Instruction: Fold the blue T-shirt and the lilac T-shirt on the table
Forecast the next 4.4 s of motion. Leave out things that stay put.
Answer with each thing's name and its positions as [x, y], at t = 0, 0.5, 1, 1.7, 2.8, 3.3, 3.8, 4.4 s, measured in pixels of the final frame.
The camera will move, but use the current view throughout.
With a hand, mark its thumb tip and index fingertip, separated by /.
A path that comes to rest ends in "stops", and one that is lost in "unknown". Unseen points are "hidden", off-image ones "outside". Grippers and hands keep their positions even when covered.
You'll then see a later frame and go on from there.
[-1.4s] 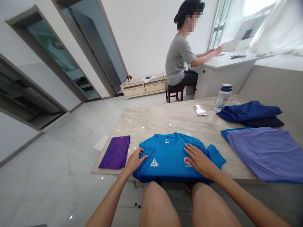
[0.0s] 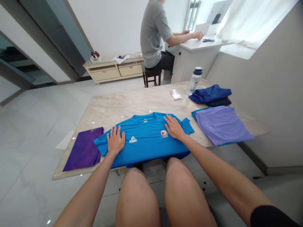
left hand: [123, 133]/[119, 127] [122, 140]/[117, 134] [121, 144]/[117, 137] [121, 144]/[117, 138] [123, 127]/[117, 123] [132, 136]/[131, 130] [131, 138]/[131, 132] [132, 138]/[132, 132]
right hand: [167, 125]/[166, 118] [189, 130]/[191, 129] unknown

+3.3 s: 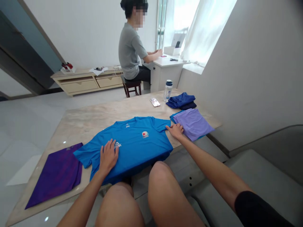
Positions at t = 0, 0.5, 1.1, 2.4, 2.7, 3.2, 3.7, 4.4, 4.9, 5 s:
bright blue T-shirt with PEAK logo: [132, 145] [131, 145] [129, 147] [133, 148] [135, 146] [136, 148] [135, 146] [128, 125] stops
left hand: [117, 146]/[115, 140] [116, 149]/[116, 142] [117, 149]/[117, 142] [83, 146]/[82, 150] [104, 134]/[102, 134] [110, 132]/[104, 129] [107, 131]/[105, 130] [99, 122]/[101, 121] [101, 141]/[98, 140] [105, 145]/[101, 144]

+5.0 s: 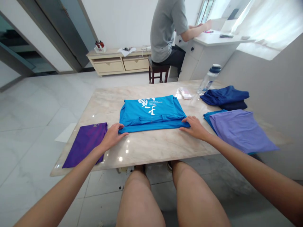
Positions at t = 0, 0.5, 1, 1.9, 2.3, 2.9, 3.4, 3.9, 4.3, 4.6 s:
bright blue T-shirt with PEAK logo: [151, 115] [154, 117] [154, 117] [152, 128] [153, 128] [153, 129] [149, 131] [153, 137] [148, 137] [141, 137]
left hand: [126, 131]/[123, 128] [125, 141]/[122, 141] [127, 132]/[126, 132] [131, 141]/[130, 134] [130, 144]/[130, 144] [168, 141]/[168, 139] [194, 137]/[187, 131] [195, 154]/[192, 154] [169, 143]/[170, 140] [150, 134]/[145, 134]
right hand: [181, 126]/[182, 123] [187, 130]/[188, 132] [166, 133]/[165, 132] [173, 132]/[172, 128] [175, 137]/[172, 137] [190, 116]/[188, 116] [197, 121]/[195, 121] [186, 124]/[189, 126] [180, 117]/[181, 118] [159, 113]/[160, 115]

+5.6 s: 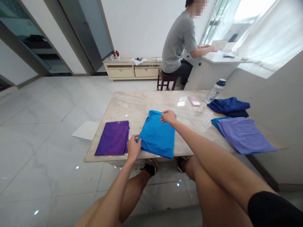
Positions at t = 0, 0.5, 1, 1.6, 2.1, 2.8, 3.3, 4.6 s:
bright blue T-shirt with PEAK logo: [158, 134] [157, 136] [158, 140] [161, 142] [155, 123] [161, 127] [158, 143] [113, 141]
left hand: [140, 139]/[139, 136] [136, 146]/[134, 147] [138, 151]/[137, 151] [155, 139]/[149, 142] [145, 120]/[141, 122] [140, 117]/[131, 128] [140, 134]/[136, 137] [108, 158]/[105, 164]
right hand: [161, 115]/[161, 114] [171, 130]/[174, 131] [170, 143]/[174, 141] [171, 143]/[175, 139] [175, 113]/[178, 115] [187, 103]/[188, 107] [170, 130]/[171, 127] [127, 124]/[125, 120]

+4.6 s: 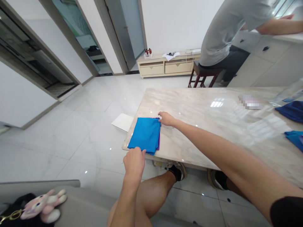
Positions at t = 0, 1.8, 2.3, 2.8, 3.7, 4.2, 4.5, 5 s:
lilac T-shirt: hidden outside outside hidden hidden [284, 105] outside hidden
right hand: [159, 120]/[157, 116] outside unknown

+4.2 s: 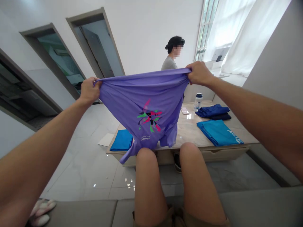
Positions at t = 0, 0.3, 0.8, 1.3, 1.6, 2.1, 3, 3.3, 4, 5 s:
lilac T-shirt: [147, 110] [153, 102] [159, 97] [169, 109] [158, 122] [162, 134] [171, 138] [172, 137] [167, 141] [161, 130]
left hand: [99, 82]/[99, 82] [101, 79]/[102, 82] [95, 69]/[100, 72] [156, 114]/[155, 119] [158, 133]/[158, 138] [153, 138]/[154, 135] [156, 139]/[156, 138] [166, 135]/[164, 134] [143, 134]/[143, 135] [145, 116]/[146, 118]
right hand: [187, 72]/[186, 77] [198, 69]/[199, 75] [219, 50]/[217, 61] unknown

